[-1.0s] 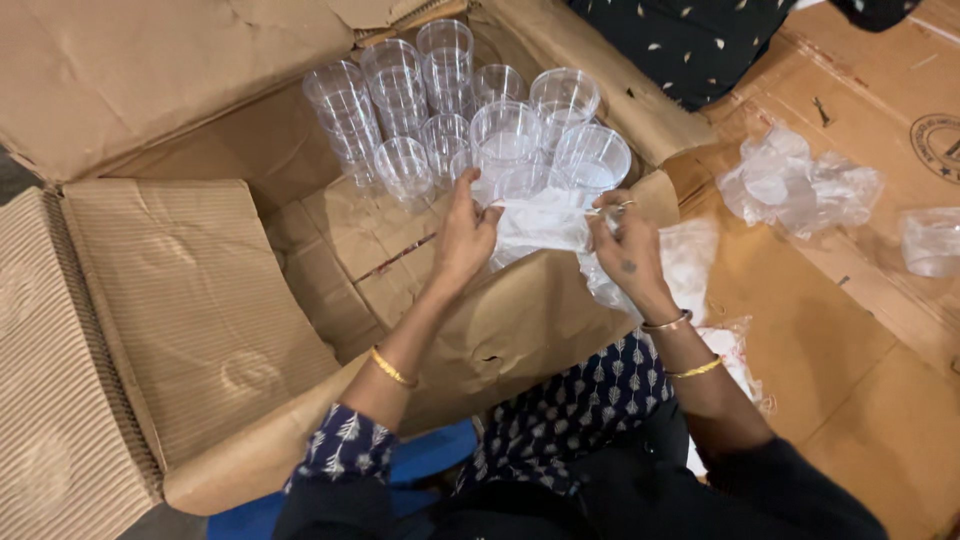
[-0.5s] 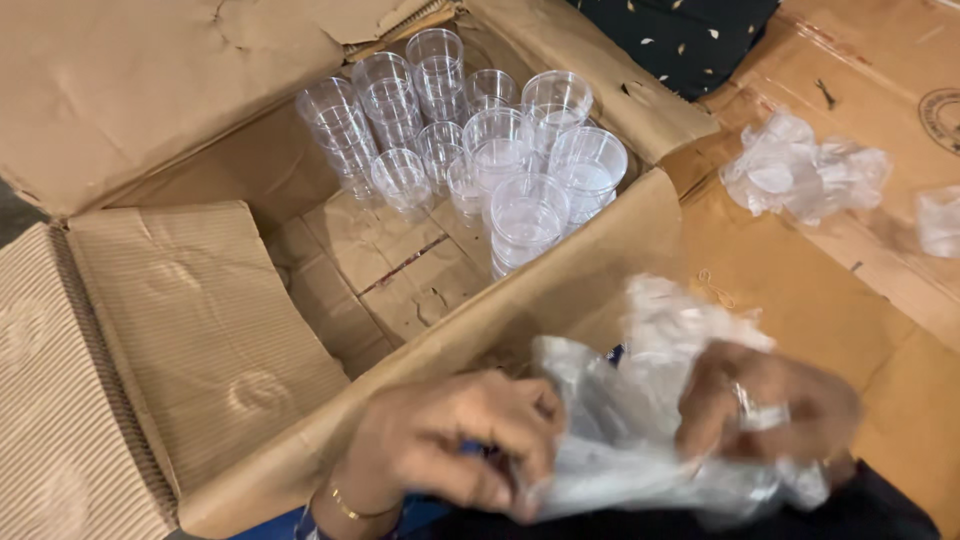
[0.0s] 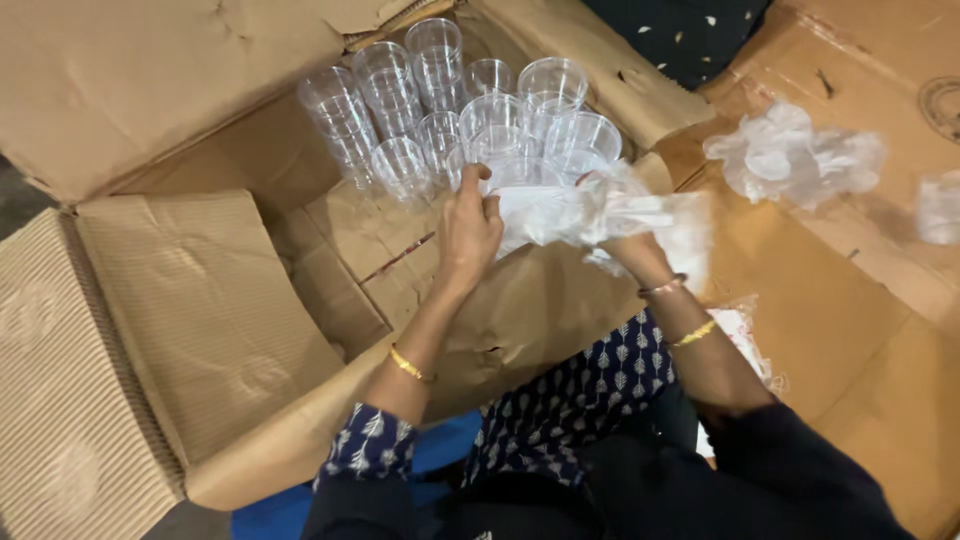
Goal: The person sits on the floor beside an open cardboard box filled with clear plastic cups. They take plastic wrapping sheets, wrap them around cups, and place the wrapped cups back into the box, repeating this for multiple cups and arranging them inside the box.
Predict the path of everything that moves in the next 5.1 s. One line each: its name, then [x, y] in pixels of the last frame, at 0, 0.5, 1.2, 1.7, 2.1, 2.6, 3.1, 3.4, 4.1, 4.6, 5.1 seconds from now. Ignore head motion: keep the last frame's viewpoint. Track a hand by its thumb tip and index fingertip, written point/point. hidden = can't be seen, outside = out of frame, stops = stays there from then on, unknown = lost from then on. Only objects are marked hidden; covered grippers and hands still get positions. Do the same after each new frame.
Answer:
clear plastic cup: [525, 202] [533, 244] [651, 417] [740, 244] [904, 188] stops
thin translucent plastic bag: [547, 218] [551, 250] [703, 399] [750, 237] [897, 181] stops
thin translucent plastic bag: [675, 233] [664, 254] [851, 252] [912, 261] [725, 265] [619, 319] [623, 325] [617, 303] [631, 312] [594, 192] [603, 187]
thin translucent plastic bag: hidden hidden hidden hidden hidden hidden hidden hidden hidden [715, 238] [696, 218]
left hand: [490, 200]/[482, 179] [488, 221]/[478, 198] [549, 381]/[593, 342] [560, 312]/[567, 287] [576, 311]/[566, 253] [562, 298]/[560, 286] [564, 309]/[558, 300] [553, 306]/[554, 311] [534, 282]/[529, 269] [534, 171]/[527, 155] [556, 157]/[533, 152]
right hand: [587, 204]/[582, 192] [580, 231]/[582, 216] [598, 283]/[588, 269] [774, 217]/[781, 200] [687, 228]/[695, 219] [598, 291]/[596, 274] [601, 290]/[599, 287] [612, 284]/[594, 277] [653, 307]/[677, 318] [636, 173]/[643, 180] [620, 166]/[620, 163]

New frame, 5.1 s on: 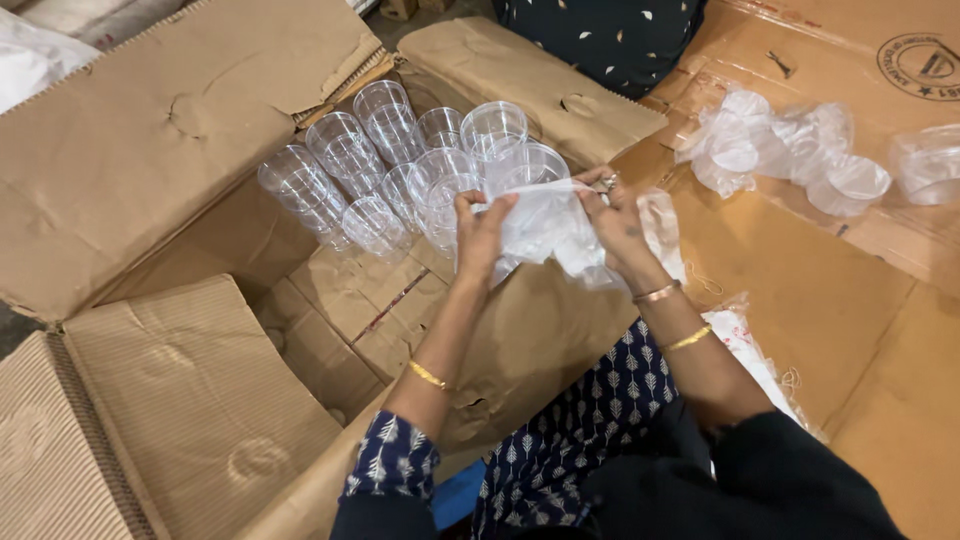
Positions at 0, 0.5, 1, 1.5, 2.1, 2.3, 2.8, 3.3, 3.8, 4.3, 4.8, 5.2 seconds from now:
clear plastic cup: [531, 183] [589, 435] [705, 235] [825, 223] stops
thin translucent plastic bag: [547, 228] [592, 409] [717, 232] [820, 223] stops
thin translucent plastic bag: [660, 233] [658, 248] [874, 259] [609, 326] [567, 352] [566, 341] [561, 348] [571, 363] stops
left hand: [508, 199]/[489, 195] [552, 394]/[574, 364] [534, 334]/[539, 317] [562, 342]/[549, 305] [544, 338]/[542, 328] [534, 340]/[530, 327] [532, 342]/[526, 332] [541, 345]/[538, 346] [533, 344]/[531, 347] [535, 347]/[531, 338] [519, 346]/[519, 352] [543, 354]/[535, 348]
right hand: [575, 194]/[575, 190] [571, 273]/[574, 271] [761, 189]/[767, 193] [618, 292]/[627, 257] [568, 329]/[570, 307] [567, 324]/[564, 319] [564, 328]/[581, 319] [564, 329]/[563, 327] [553, 350]/[562, 300] [567, 337]/[572, 319] [560, 344]/[565, 311] [559, 345]/[565, 331]

